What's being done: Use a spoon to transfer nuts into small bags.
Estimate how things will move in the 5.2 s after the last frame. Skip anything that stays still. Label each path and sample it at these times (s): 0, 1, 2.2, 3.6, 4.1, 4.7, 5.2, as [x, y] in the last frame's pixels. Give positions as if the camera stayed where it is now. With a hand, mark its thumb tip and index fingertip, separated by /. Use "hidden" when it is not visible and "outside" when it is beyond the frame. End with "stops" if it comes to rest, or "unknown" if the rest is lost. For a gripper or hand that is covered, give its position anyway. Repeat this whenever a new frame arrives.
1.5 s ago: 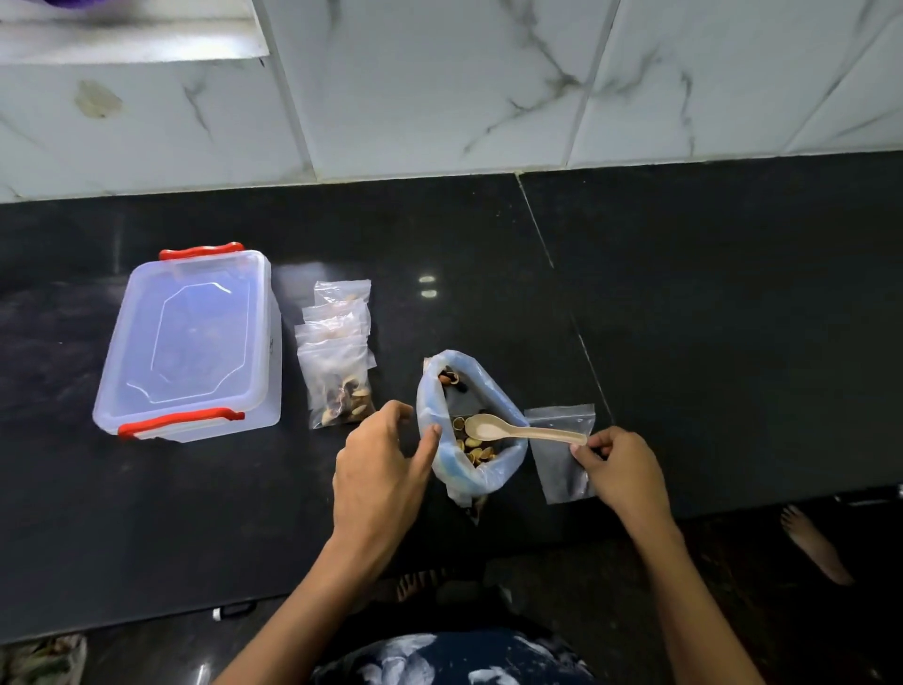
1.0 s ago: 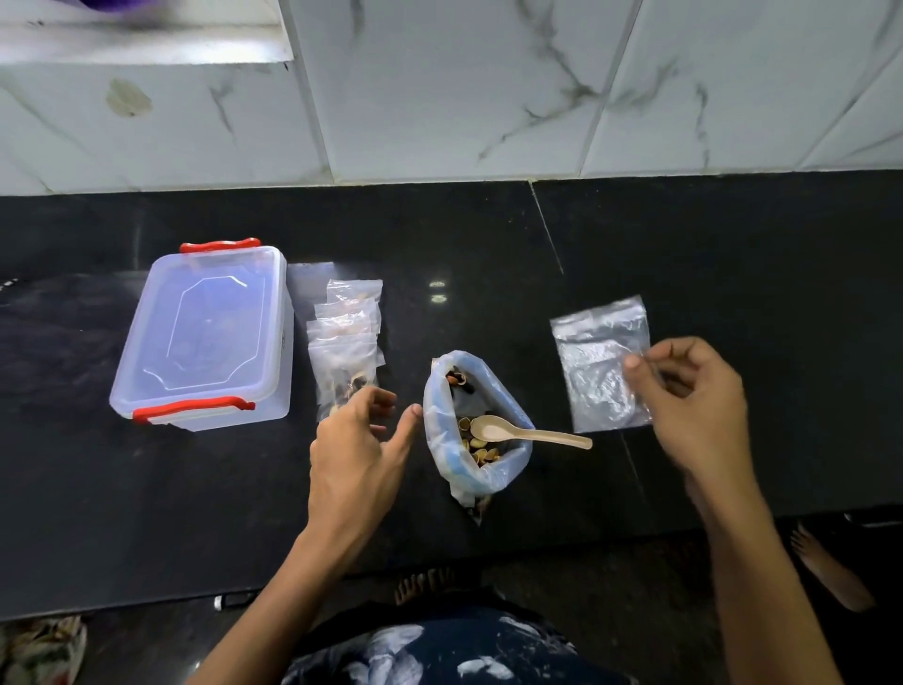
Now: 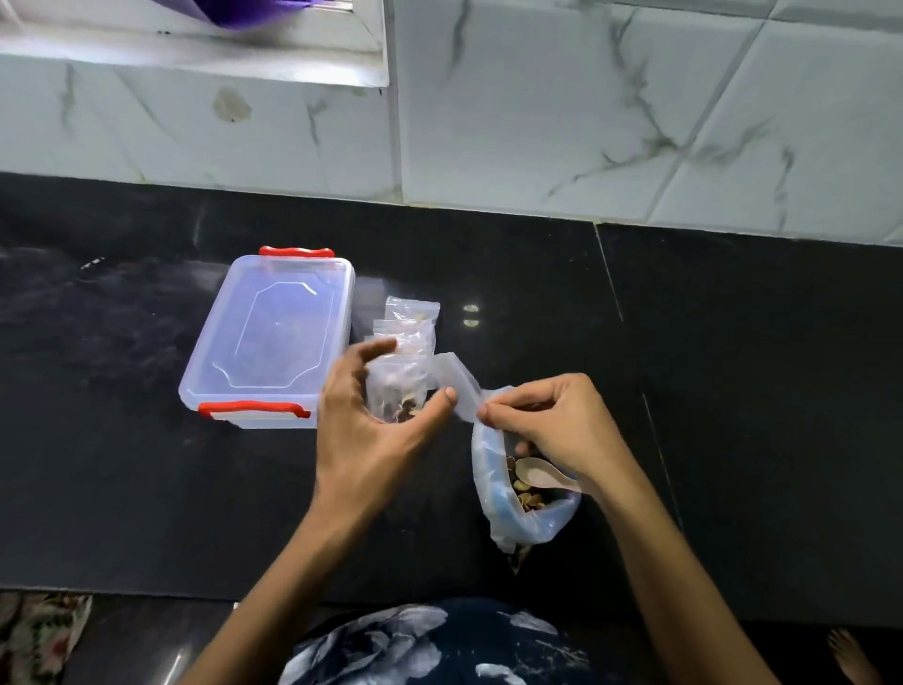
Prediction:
small clear zip bag: [449, 384] [443, 388] [452, 405] [467, 488] [475, 496] [452, 480] [490, 458]
beige spoon: [562, 480] [562, 480] [562, 480] [584, 479] [559, 494] [584, 492] [610, 440]
left hand: [453, 393]/[407, 345] [455, 384]/[458, 406] [453, 463]/[431, 335] [507, 508]/[480, 479] [516, 504]/[486, 485] [497, 500]/[466, 462] [530, 491]/[500, 432]
right hand: [478, 410]/[475, 409] [475, 390]/[454, 379] [453, 428]/[466, 394] [592, 476]/[575, 461] [567, 484]/[550, 483] [603, 488]/[583, 484] [649, 443]/[625, 435]

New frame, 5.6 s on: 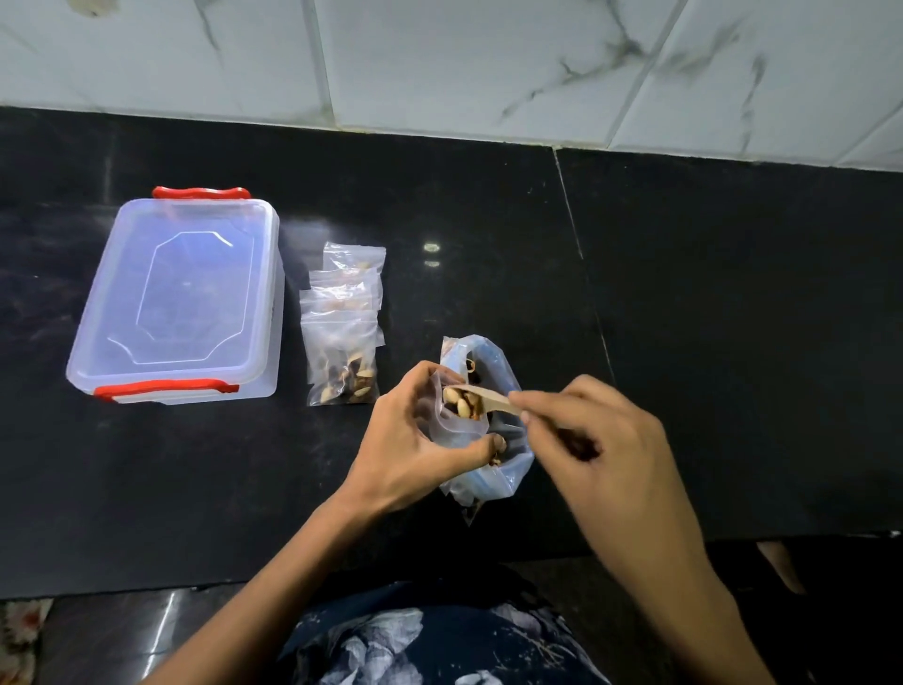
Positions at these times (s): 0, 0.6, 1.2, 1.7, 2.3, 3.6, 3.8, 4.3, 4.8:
small clear zip bag: [456, 414] [446, 413] [390, 427] [428, 456] [445, 491] [455, 425] [455, 431] [422, 464] [447, 491]
beige spoon: [501, 404] [494, 384] [547, 442] [537, 447] [540, 464] [523, 425] [512, 433] [537, 464] [534, 468]
left hand: [500, 441]/[466, 393] [480, 425]/[459, 381] [436, 416]/[394, 393] [471, 449]/[436, 440] [457, 447]/[439, 442] [514, 439]/[469, 386] [514, 440]/[466, 390] [471, 453]/[424, 434] [469, 458]/[453, 450]
right hand: [518, 419]/[502, 391] [514, 407]/[505, 384] [554, 444]/[543, 439] [535, 432]/[524, 438] [540, 455]/[526, 456] [532, 451]/[515, 417] [528, 463]/[511, 427] [541, 462]/[531, 458] [537, 464]/[524, 451]

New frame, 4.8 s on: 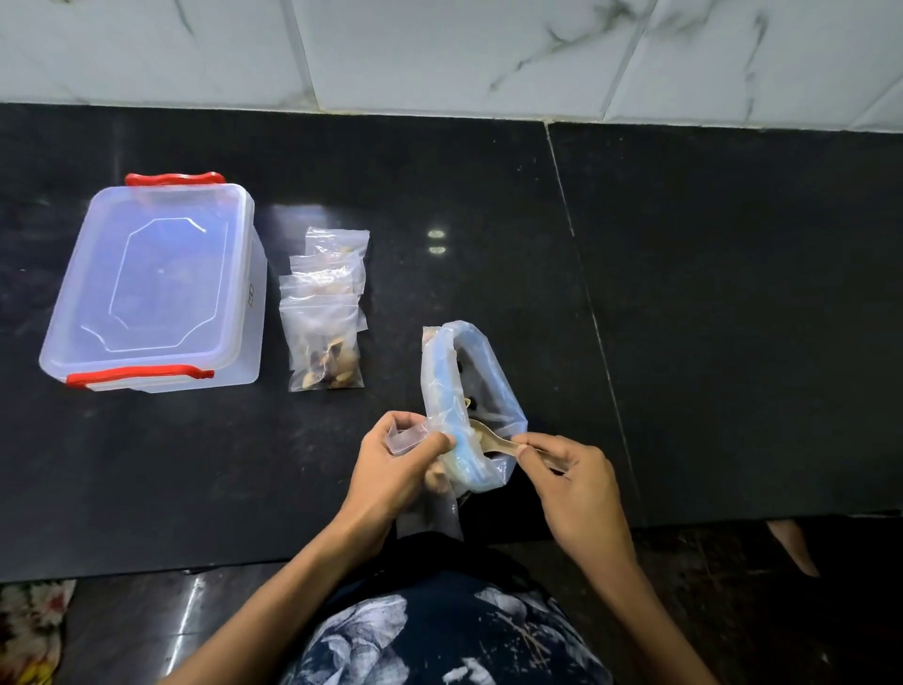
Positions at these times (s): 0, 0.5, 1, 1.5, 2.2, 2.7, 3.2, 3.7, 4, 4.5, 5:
small clear zip bag: [427, 473] [412, 461] [391, 416] [418, 391] [408, 375] [408, 372] [411, 376] [386, 367] [399, 371] [379, 315] [362, 308]
beige spoon: [509, 448] [514, 450] [553, 442] [458, 386] [435, 369] [454, 358] [456, 364] [526, 431] [503, 430] stops
left hand: [450, 440]/[435, 432] [429, 427]/[415, 416] [448, 437]/[397, 375] [468, 410]/[420, 345] [461, 392]/[410, 330] [456, 387]/[415, 338] [457, 387]/[422, 342] [395, 343]/[375, 309] [437, 357]/[402, 308] [398, 383]/[373, 346] [407, 405]/[355, 323]
right hand: [519, 445]/[507, 432] [532, 456]/[517, 448] [577, 450]/[567, 440] [482, 402]/[463, 376] [471, 401]/[460, 362] [492, 397]/[481, 356] [490, 412]/[481, 371] [537, 412]/[528, 420] [475, 349]/[470, 319] [411, 281]/[404, 290] [404, 283]/[397, 288]

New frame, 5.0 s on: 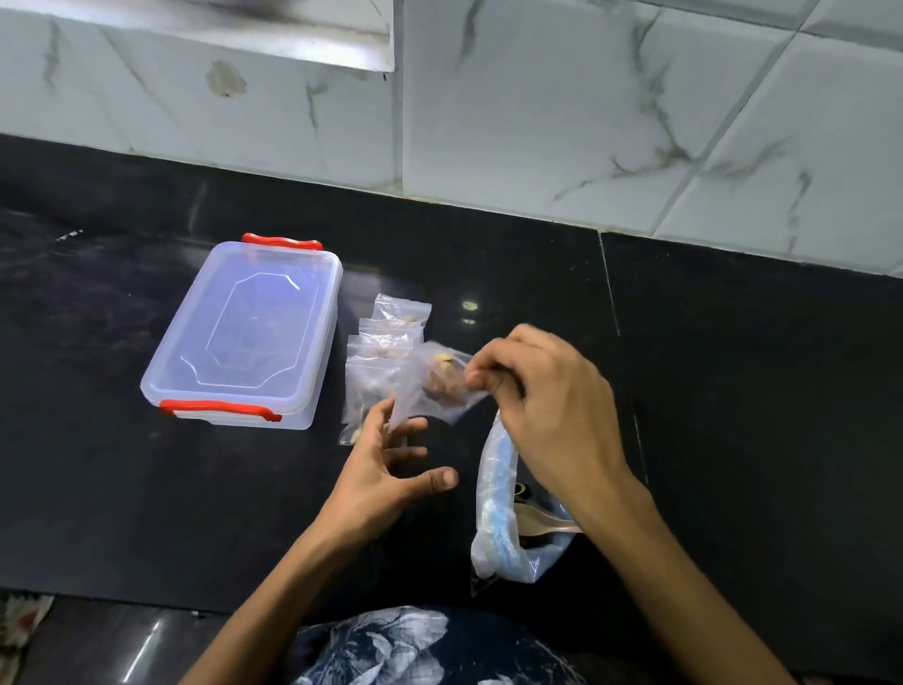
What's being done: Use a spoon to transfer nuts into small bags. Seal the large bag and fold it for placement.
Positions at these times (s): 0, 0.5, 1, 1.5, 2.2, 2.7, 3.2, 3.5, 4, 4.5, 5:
small clear zip bag: [437, 384] [443, 397] [471, 384] [446, 386] [440, 432] [448, 447] [434, 440] [415, 430] [380, 419] [375, 429] [371, 438]
left hand: [459, 481]/[417, 392] [454, 451]/[419, 381] [435, 413]/[444, 418] [444, 451]/[414, 358] [441, 388]/[441, 399] [463, 399]/[473, 398] [425, 371]/[446, 413] [397, 398]/[416, 416] [364, 454]/[346, 443] [352, 461]/[355, 426] [354, 471]/[356, 432]
right hand: [479, 368]/[473, 372] [481, 370]/[473, 373] [515, 354]/[496, 361] [483, 382]/[468, 374] [477, 377]/[464, 385] [472, 397]/[460, 405] [456, 384]/[443, 397] [436, 399]/[423, 405] [403, 461]/[408, 437] [402, 467]/[396, 436] [403, 472]/[408, 435]

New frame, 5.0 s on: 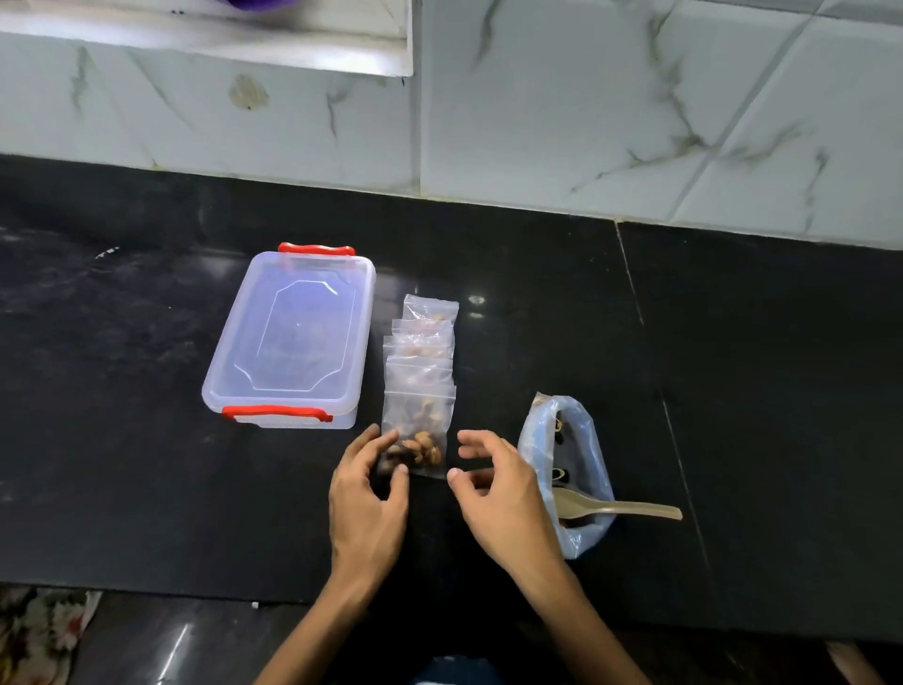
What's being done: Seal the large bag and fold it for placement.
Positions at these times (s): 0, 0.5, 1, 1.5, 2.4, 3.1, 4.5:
beige spoon: [611, 507] [610, 510] [653, 490] [655, 494] [631, 456] stops
large blue-rimmed plastic bag of nuts: [566, 475] [566, 475] [552, 479] [545, 477] [542, 468] [544, 456] [555, 417]
left hand: [402, 466]/[401, 429] [564, 458]/[516, 427] [517, 468]/[517, 449] [505, 468]/[510, 446] [551, 385]/[529, 399] [521, 377]/[521, 377] [504, 421]/[506, 413]
right hand: [451, 465]/[452, 429] [644, 483]/[649, 460] [695, 508]/[695, 491] [673, 516]/[676, 507] [561, 408]/[560, 420] [564, 399]/[570, 411] [606, 429]/[616, 409]

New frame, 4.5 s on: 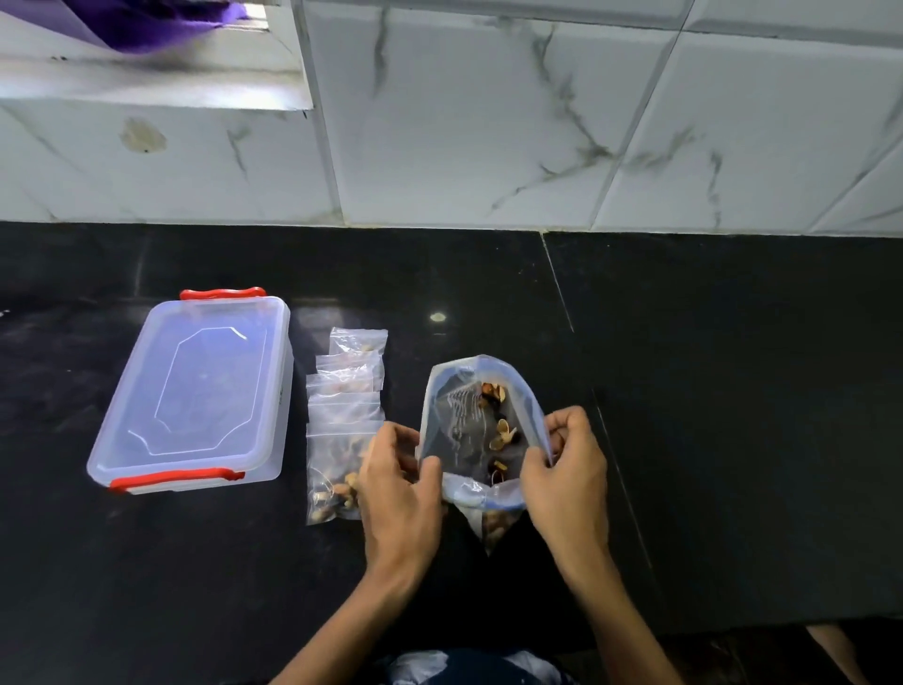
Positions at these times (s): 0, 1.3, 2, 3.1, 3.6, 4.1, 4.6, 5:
large blue-rimmed plastic bag of nuts: [483, 441] [475, 446] [462, 489] [477, 513] [477, 516] [473, 501] [484, 481] [473, 470]
left hand: [429, 453]/[427, 445] [476, 538]/[475, 468] [461, 515]/[443, 509] [446, 456]/[444, 463] [477, 430]/[460, 448] [481, 400]/[484, 439] [488, 422]/[476, 412] [470, 369]/[439, 402]
right hand: [533, 447]/[538, 426] [512, 522]/[494, 458] [496, 521]/[514, 482] [499, 463]/[494, 459] [493, 430]/[489, 423] [489, 403]/[475, 428] [490, 432]/[494, 414] [516, 401]/[515, 394]

